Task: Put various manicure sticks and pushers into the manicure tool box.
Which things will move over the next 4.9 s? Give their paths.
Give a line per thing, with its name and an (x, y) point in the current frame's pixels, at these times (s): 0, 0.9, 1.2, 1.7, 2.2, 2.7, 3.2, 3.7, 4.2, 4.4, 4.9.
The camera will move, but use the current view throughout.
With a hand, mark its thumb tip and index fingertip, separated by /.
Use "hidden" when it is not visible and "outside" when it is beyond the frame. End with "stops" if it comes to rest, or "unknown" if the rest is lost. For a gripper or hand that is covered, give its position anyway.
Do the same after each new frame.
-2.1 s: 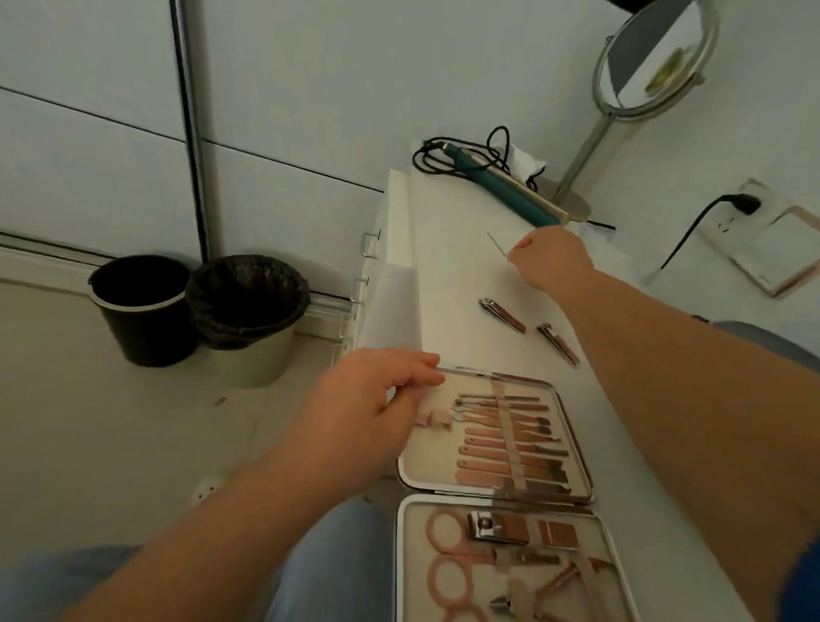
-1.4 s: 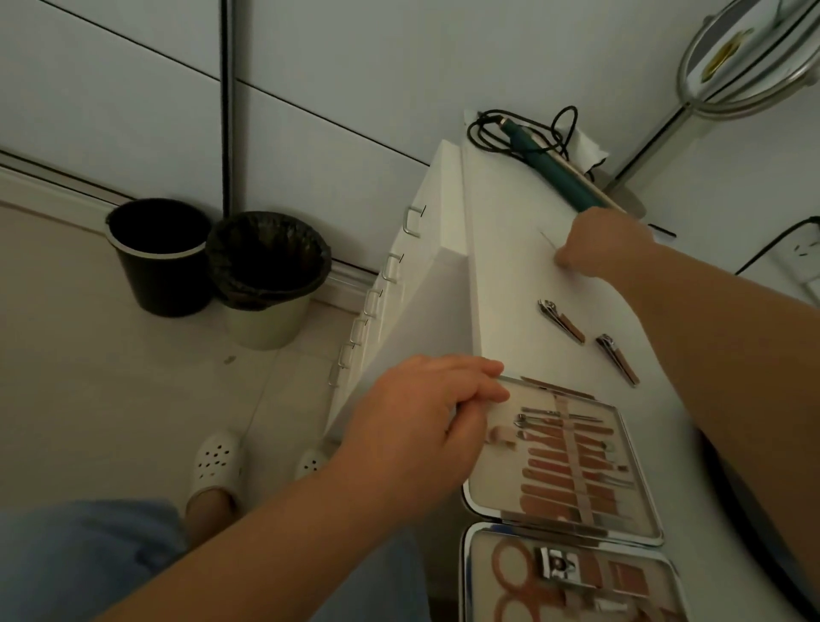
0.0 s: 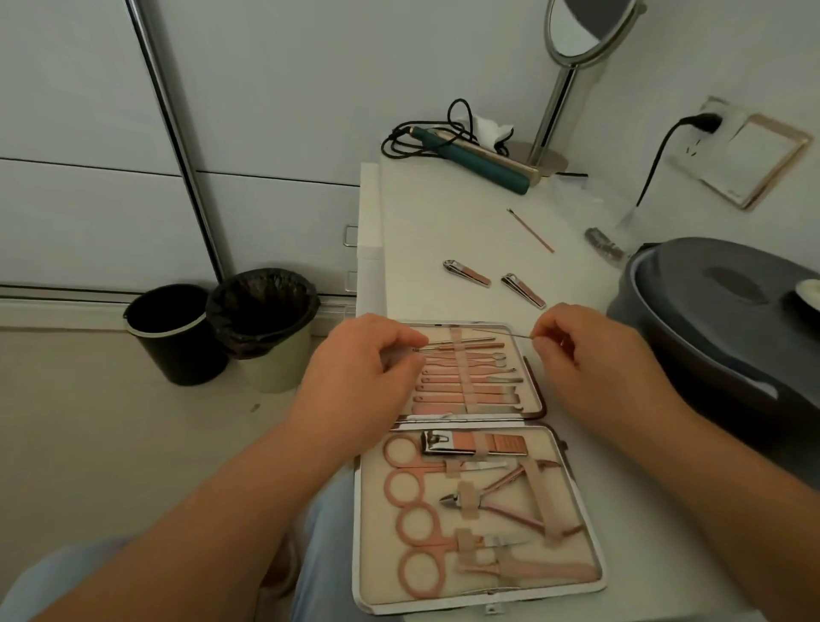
beige manicure tool case: (468, 442) (452, 446) (453, 446) (452, 445) (455, 443) (455, 440) (435, 414) (445, 419) (460, 436) (459, 446) (451, 475)
thin silver manicure stick: (505, 333) (498, 338) (487, 339) (470, 335) (468, 333) (459, 349) stops
thin rose-gold pick stick: (530, 231) (530, 231) (530, 231) (530, 231) (530, 231) (530, 231) (506, 219) (508, 214) (504, 328) (519, 344) (533, 376)
left hand: (424, 351)/(436, 339) (474, 354)/(467, 335) (477, 358)/(470, 322) (476, 354)/(469, 319) (475, 353)/(468, 320) (414, 331)/(427, 306) (387, 342)/(401, 327) (384, 347)/(400, 341) (389, 345)/(388, 324) (384, 358)/(398, 338) (378, 378)/(404, 360)
right hand: (536, 336)/(528, 344) (523, 323)/(518, 332) (511, 328)/(503, 332) (485, 326)/(482, 331) (474, 325)/(473, 326) (504, 226)/(503, 232) (545, 242)/(542, 248) (535, 243)/(536, 250) (558, 351)/(551, 367) (577, 361)/(572, 380) (590, 376)/(588, 405)

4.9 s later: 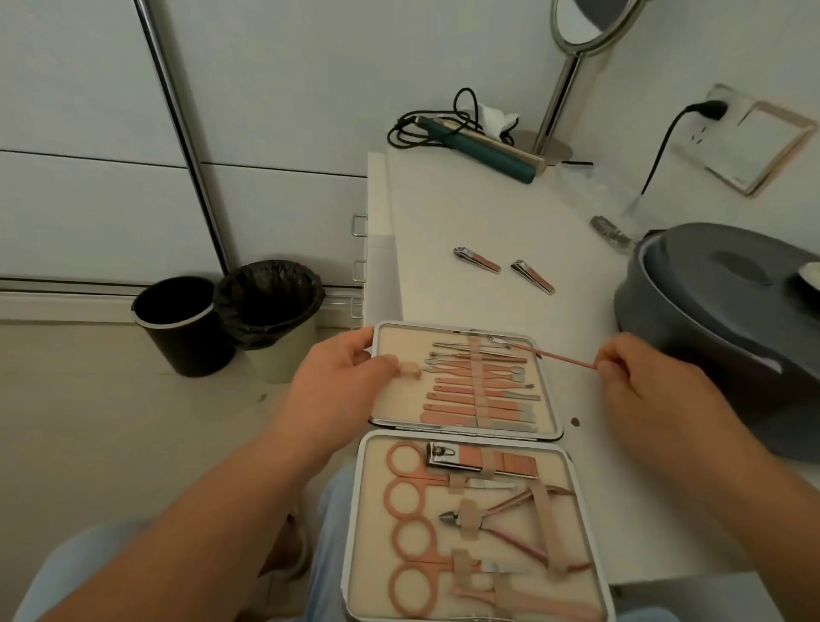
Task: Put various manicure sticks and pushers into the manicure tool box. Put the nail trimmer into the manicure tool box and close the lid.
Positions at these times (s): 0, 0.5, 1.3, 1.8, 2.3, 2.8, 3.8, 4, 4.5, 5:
beige manicure tool case: (469, 449) (466, 448) (468, 450) (466, 451) (482, 449) (510, 434) (508, 430) (510, 432) (519, 438) (518, 440)
thin rose-gold pick stick: (547, 354) (538, 353) (490, 336) (446, 331) stops
small rose-gold nail clipper: (477, 259) (477, 259) (477, 259) (477, 259) (477, 259) (477, 259) (456, 251) (446, 274) (434, 335) (442, 360)
left hand: (396, 359)/(423, 342) (408, 328)/(422, 318) (416, 325)/(423, 320) (419, 324)/(423, 326) (416, 326)/(420, 322) (427, 324)/(427, 308) (417, 341)/(412, 314) (416, 341)/(412, 312) (425, 366)/(404, 304) (424, 369)/(405, 308)
right hand: (601, 356)/(598, 383) (585, 349)/(581, 374) (514, 331)/(515, 336) (467, 327)/(466, 329) (471, 326)/(468, 330) (489, 318)/(485, 320) (447, 251)/(457, 250) (420, 268)/(432, 255) (411, 317)/(413, 294) (418, 337)/(414, 321)

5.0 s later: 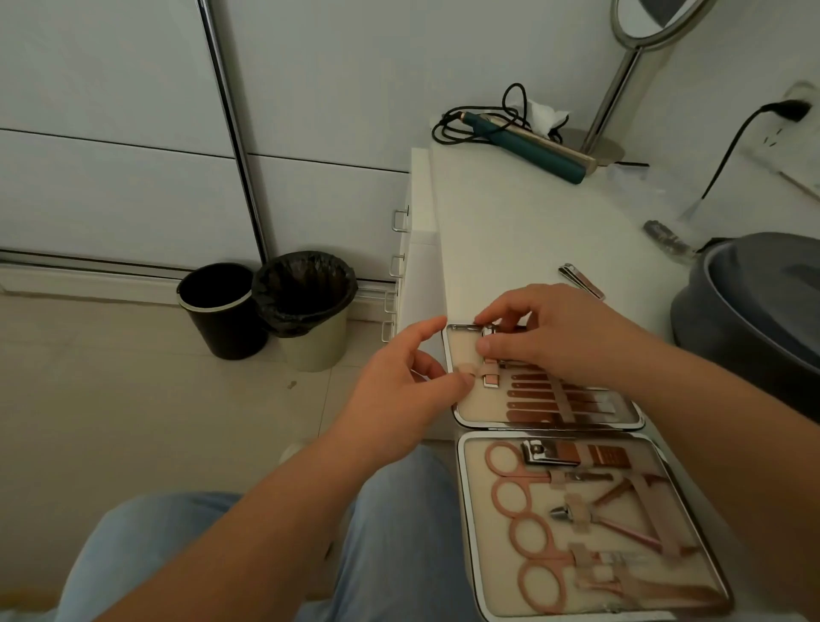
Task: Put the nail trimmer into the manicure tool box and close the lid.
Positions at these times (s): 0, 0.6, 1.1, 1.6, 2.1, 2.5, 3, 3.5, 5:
beige manicure tool case: (566, 449) (563, 455) (560, 451) (560, 442) (568, 448) (565, 448) (567, 448) (565, 456) (549, 355)
small rose-gold nail clipper: (491, 362) (492, 390) (493, 388) (493, 388) (493, 388) (493, 388) (493, 388) (493, 388) hidden
slanted rose-gold nail clipper: (582, 281) (582, 281) (571, 271) (554, 272) (493, 315) (468, 342) (467, 363) (470, 380) hidden
left hand: (471, 370)/(453, 307) (471, 373)/(455, 310) (474, 366)/(457, 311) (472, 365)/(457, 315) (472, 366)/(454, 314) (465, 389)/(455, 326) (466, 387)/(454, 325) (466, 384)/(457, 325) (485, 358)/(460, 322)
right hand: (466, 337)/(463, 320) (474, 348)/(456, 348) (562, 265)/(576, 251) (545, 270)/(553, 268) (472, 290)/(479, 276) (448, 310)/(453, 299) (445, 330)/(441, 327) (466, 345)/(445, 322) (601, 323)/(611, 328)

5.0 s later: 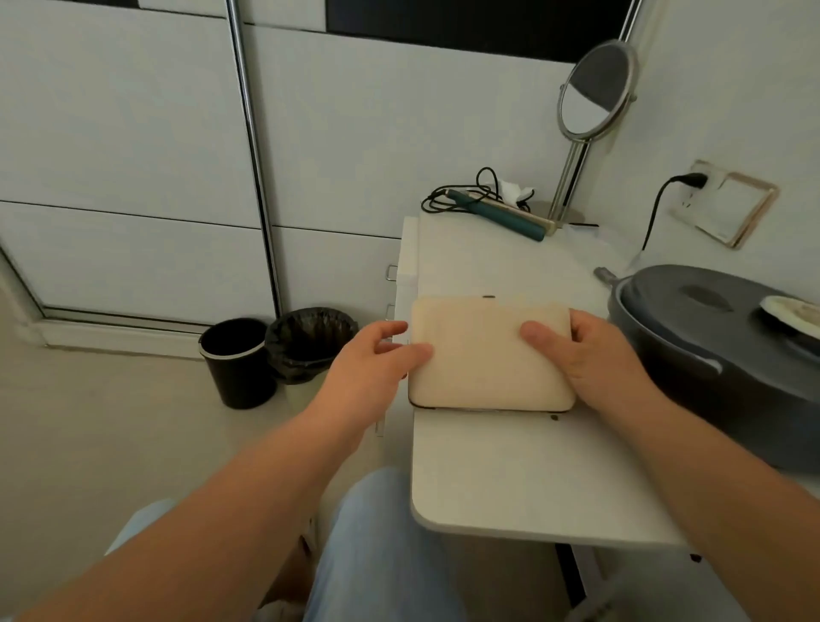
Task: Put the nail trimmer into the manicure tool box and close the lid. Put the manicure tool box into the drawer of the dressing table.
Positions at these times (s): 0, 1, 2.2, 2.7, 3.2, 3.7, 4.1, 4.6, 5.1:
beige manicure tool case: (491, 354) (494, 377) (500, 362) (483, 371) stops
left hand: (430, 344)/(417, 325) (470, 329)/(468, 324) (467, 395)/(483, 366) (408, 376)/(422, 361) (257, 442)/(260, 440) (253, 413)/(258, 419) (162, 292)/(165, 299) (184, 198)/(184, 204) (302, 204)/(303, 211)
right hand: (517, 319)/(525, 323) (534, 340)/(526, 332) (523, 395)/(525, 369) (490, 361)/(486, 353) (360, 301)/(366, 289) (373, 316)/(381, 322) (383, 305)/(386, 309) (384, 276)/(374, 272) (382, 272)/(377, 294)

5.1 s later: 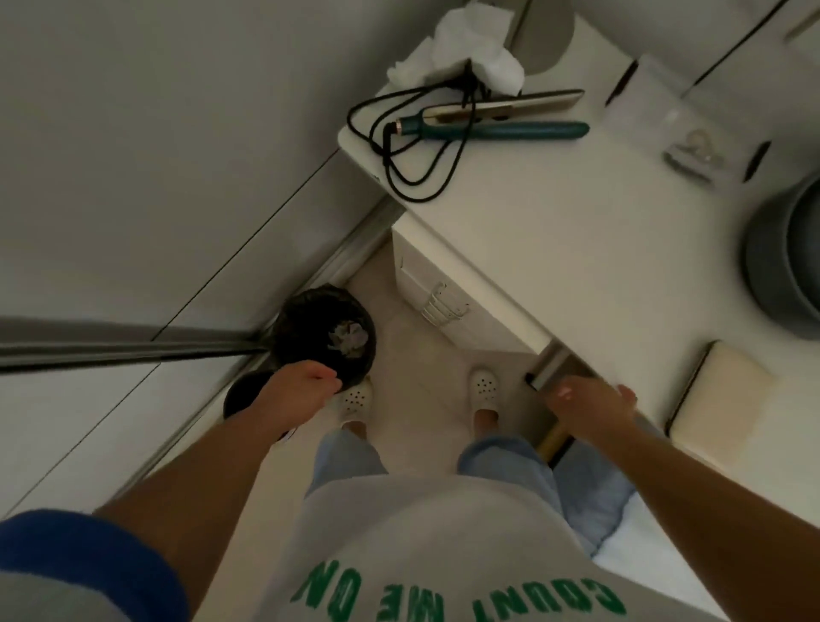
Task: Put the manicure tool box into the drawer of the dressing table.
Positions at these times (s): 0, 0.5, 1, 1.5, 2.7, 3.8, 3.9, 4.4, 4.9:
beige manicure tool case: (721, 404) (721, 404) (721, 404) (721, 404) (721, 404) (737, 439) (730, 447) (620, 449) (405, 337)
white drawer with metal handle: (451, 296) (451, 296) (456, 297) (431, 326) (428, 333) stops
left hand: (341, 379)/(340, 376) (408, 294)/(409, 298) (437, 295)/(441, 300) (385, 349)/(394, 357) (512, 414)/(514, 409) (677, 426)/(642, 404) (654, 416)/(627, 392) (527, 405)/(506, 353) (384, 322)/(397, 293)
right hand: (558, 387)/(552, 392) (460, 339)/(460, 337) (456, 313)/(454, 313) (406, 370)/(404, 371) (612, 486)/(605, 477) (735, 420)/(727, 410) (716, 443)/(702, 437) (592, 446)/(596, 442) (428, 377)/(433, 391)

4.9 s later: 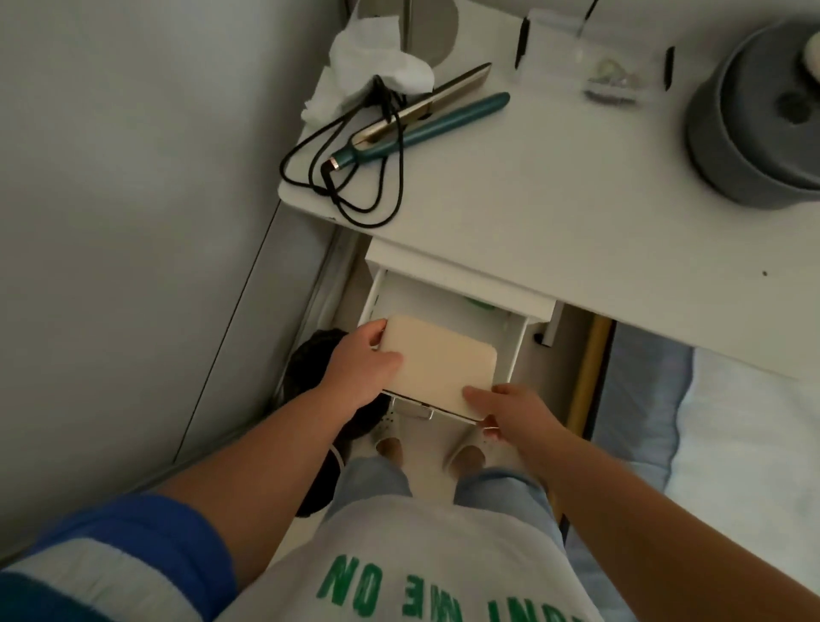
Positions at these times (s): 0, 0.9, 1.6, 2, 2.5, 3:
beige manicure tool case: (437, 367) (439, 335) (443, 312) (443, 312) hidden hidden
white drawer with metal handle: (442, 321) (442, 321) (435, 345) (442, 327) (452, 303) (452, 293)
left hand: (399, 353)/(398, 319) (395, 337)/(394, 330) (345, 364)/(346, 372) (368, 334)/(369, 333) (388, 287)/(387, 277) (388, 271)/(392, 262)
right hand: (461, 387)/(471, 398) (453, 366)/(459, 376) (484, 412)/(480, 415) (496, 381)/(497, 385) (516, 326)/(515, 323) (529, 316)/(524, 310)

